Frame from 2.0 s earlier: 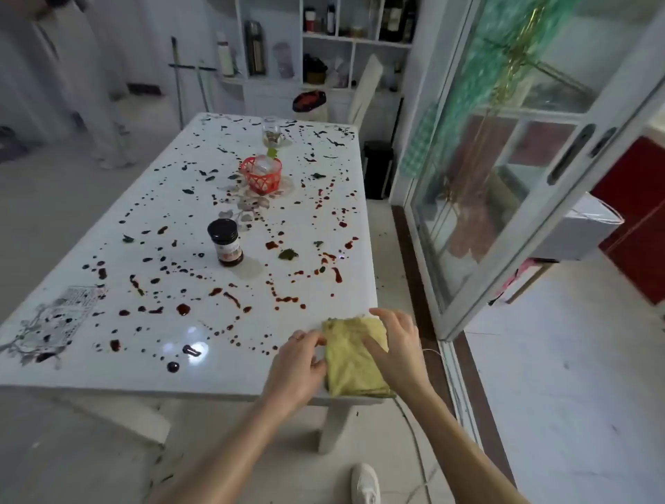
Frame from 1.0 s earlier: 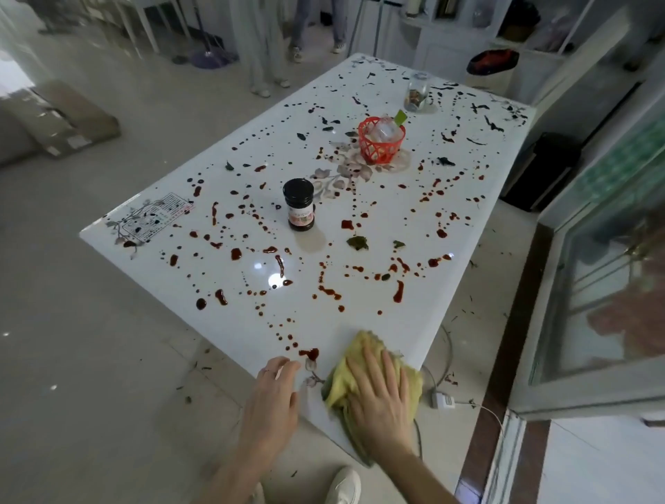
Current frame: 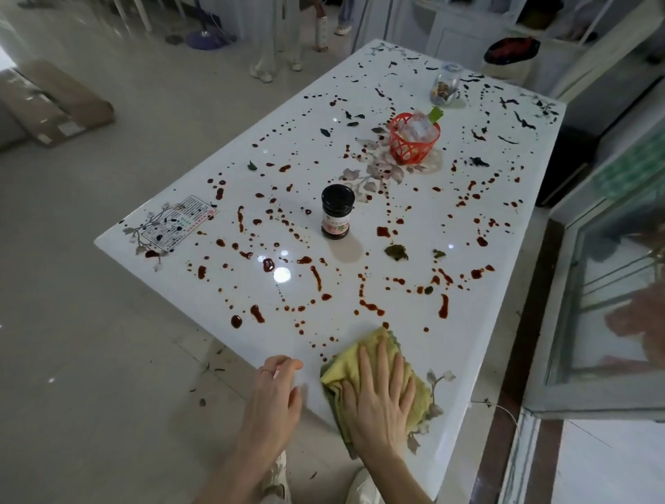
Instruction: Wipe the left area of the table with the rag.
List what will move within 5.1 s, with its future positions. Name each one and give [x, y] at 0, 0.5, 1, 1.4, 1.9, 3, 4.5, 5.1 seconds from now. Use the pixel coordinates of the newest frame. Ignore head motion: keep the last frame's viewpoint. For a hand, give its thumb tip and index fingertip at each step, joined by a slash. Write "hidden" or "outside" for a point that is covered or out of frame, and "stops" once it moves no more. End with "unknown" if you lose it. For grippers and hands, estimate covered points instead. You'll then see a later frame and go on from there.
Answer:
yellow-green rag: [374, 388] [367, 372] [347, 363] [338, 369] [324, 352] [377, 384] [279, 325] [305, 339]
left hand: [298, 385]/[303, 364] [288, 382]/[293, 364] [290, 372]/[292, 357] [277, 372]/[274, 343] [274, 377]/[278, 362] [274, 371]/[280, 350] [196, 340]/[199, 316] [220, 333]/[222, 311]
right hand: [346, 382]/[364, 353] [335, 374]/[335, 343] [320, 366]/[322, 336] [312, 374]/[304, 347] [300, 356]/[290, 332] [353, 377]/[354, 347] [252, 311]/[258, 297] [278, 332]/[284, 309]

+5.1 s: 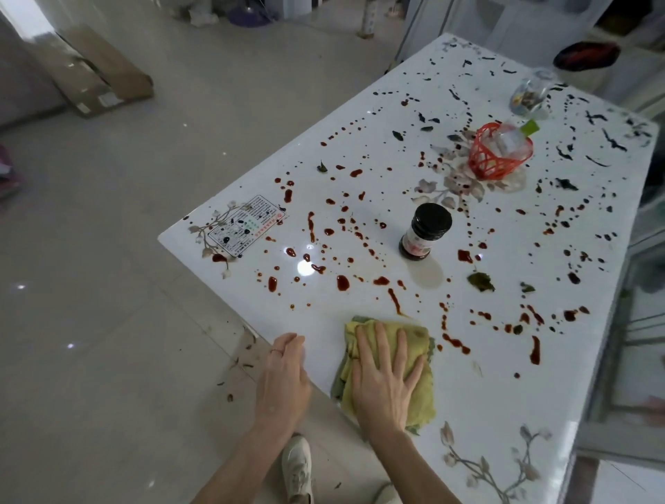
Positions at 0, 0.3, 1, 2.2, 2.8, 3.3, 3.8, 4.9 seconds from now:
yellow-green rag: [386, 373] [375, 354] [428, 398] [466, 444] [527, 451] [442, 402] [390, 375] [320, 336]
left hand: [301, 361]/[303, 335] [307, 358]/[309, 335] [325, 362]/[332, 340] [356, 384]/[368, 362] [391, 386]/[400, 361] [383, 390]/[386, 368] [341, 367]/[344, 347] [242, 306]/[251, 285]
right hand: [357, 362]/[360, 334] [349, 345]/[348, 321] [399, 378]/[410, 353] [431, 430]/[437, 395] [493, 427]/[502, 395] [408, 402]/[405, 370] [359, 384]/[352, 351] [295, 337]/[292, 306]

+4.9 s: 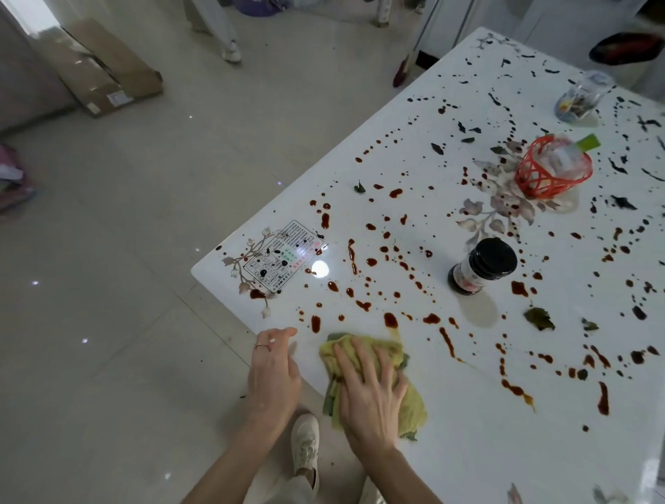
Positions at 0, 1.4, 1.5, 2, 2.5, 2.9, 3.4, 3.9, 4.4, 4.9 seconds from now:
yellow-green rag: [371, 385] [360, 353] [362, 370] [375, 351] [388, 350] [398, 355] [412, 360] [420, 324] [421, 323] [435, 333]
left hand: [287, 355]/[296, 330] [293, 347]/[305, 325] [296, 349]/[307, 328] [300, 352]/[313, 331] [318, 348]/[328, 327] [334, 349]/[345, 329] [346, 352]/[357, 334] [339, 354]/[354, 339] [366, 339]/[379, 323] [388, 334]/[396, 307]
right hand: [343, 386]/[338, 350] [334, 348]/[335, 321] [331, 367]/[332, 338] [341, 352]/[345, 322] [360, 342]/[362, 317] [373, 350]/[375, 322] [389, 344]/[395, 319] [401, 301]/[425, 279] [397, 305]/[406, 281] [395, 316]/[415, 292]

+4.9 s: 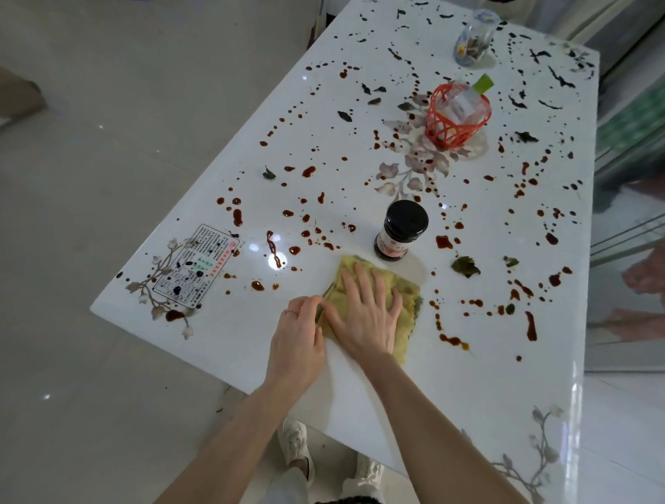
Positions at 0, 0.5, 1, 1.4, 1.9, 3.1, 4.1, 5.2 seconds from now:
yellow-green rag: [370, 309] [399, 318] [376, 309] [369, 357] [411, 333] [478, 414] [534, 422] [540, 377]
left hand: [318, 324]/[321, 295] [324, 335]/[331, 308] [305, 337]/[309, 309] [286, 343]/[293, 313] [318, 353]/[328, 325] [409, 409]/[414, 377] [470, 396]/[469, 365] [502, 419]/[493, 388]
right hand: [327, 302]/[345, 272] [371, 307]/[380, 283] [344, 301]/[351, 275] [336, 367]/[331, 333] [376, 326]/[386, 295] [438, 427]/[437, 380] [506, 434]/[492, 397] [526, 403]/[501, 365]

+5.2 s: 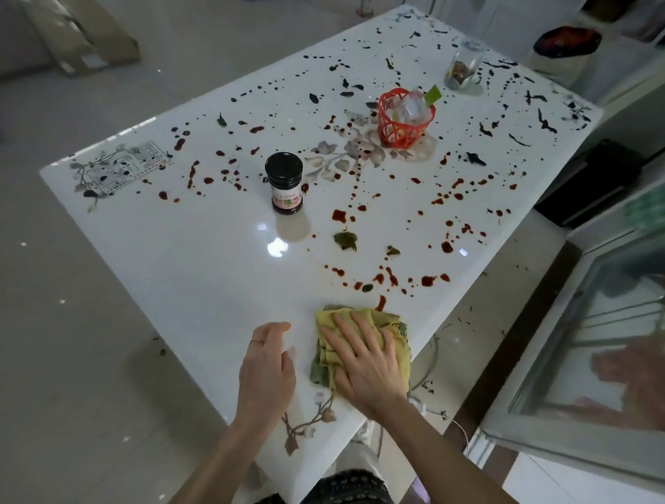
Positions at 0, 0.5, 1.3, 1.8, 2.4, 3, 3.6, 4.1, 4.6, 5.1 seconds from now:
yellow-green rag: [361, 349] [385, 319] [388, 304] [354, 292] [323, 258] [345, 244] [353, 265] [360, 282] [379, 281] [410, 273]
left hand: [282, 350]/[289, 323] [316, 329]/[319, 304] [300, 331]/[286, 297] [300, 330]/[287, 295] [292, 330]/[280, 293] [297, 332]/[284, 297] [298, 329]/[289, 295] [301, 330]/[293, 299] [304, 332]/[290, 297] [313, 329]/[291, 298]
right hand: [335, 365]/[331, 327] [367, 336]/[349, 312] [372, 319]/[354, 299] [337, 305]/[319, 283] [302, 259]/[296, 237] [326, 244]/[321, 218] [333, 266]/[327, 243] [344, 290]/[338, 264] [360, 288]/[354, 262] [390, 285]/[383, 258]

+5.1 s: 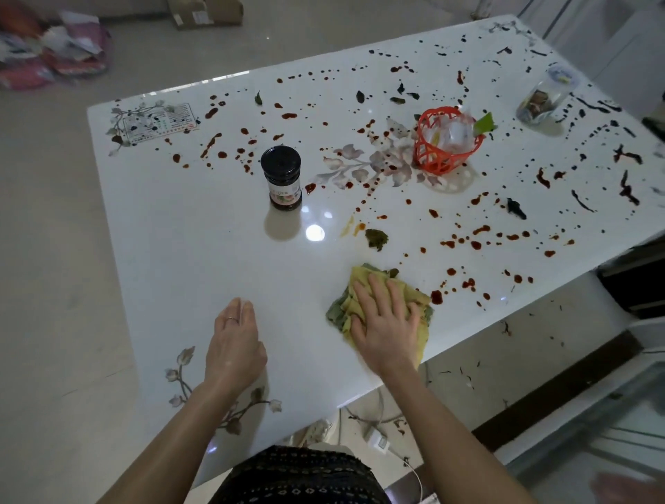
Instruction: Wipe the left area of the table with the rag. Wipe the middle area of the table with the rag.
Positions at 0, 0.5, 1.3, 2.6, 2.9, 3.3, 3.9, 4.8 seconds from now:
yellow-green rag: [382, 312] [410, 308] [392, 321] [374, 267] [367, 272] [379, 249] [348, 210] [344, 198]
left hand: [252, 335]/[243, 295] [276, 321]/[280, 281] [292, 312]/[301, 273] [309, 283]/[311, 256] [304, 277]/[305, 245] [305, 266]/[304, 237] [303, 261]/[304, 234] [302, 239]/[304, 220]
right hand: [355, 317]/[360, 286] [382, 308]/[389, 280] [362, 325]/[370, 295] [354, 270]/[348, 247] [344, 275]/[340, 247] [359, 252]/[358, 225] [332, 221]/[310, 186] [325, 205]/[309, 176]

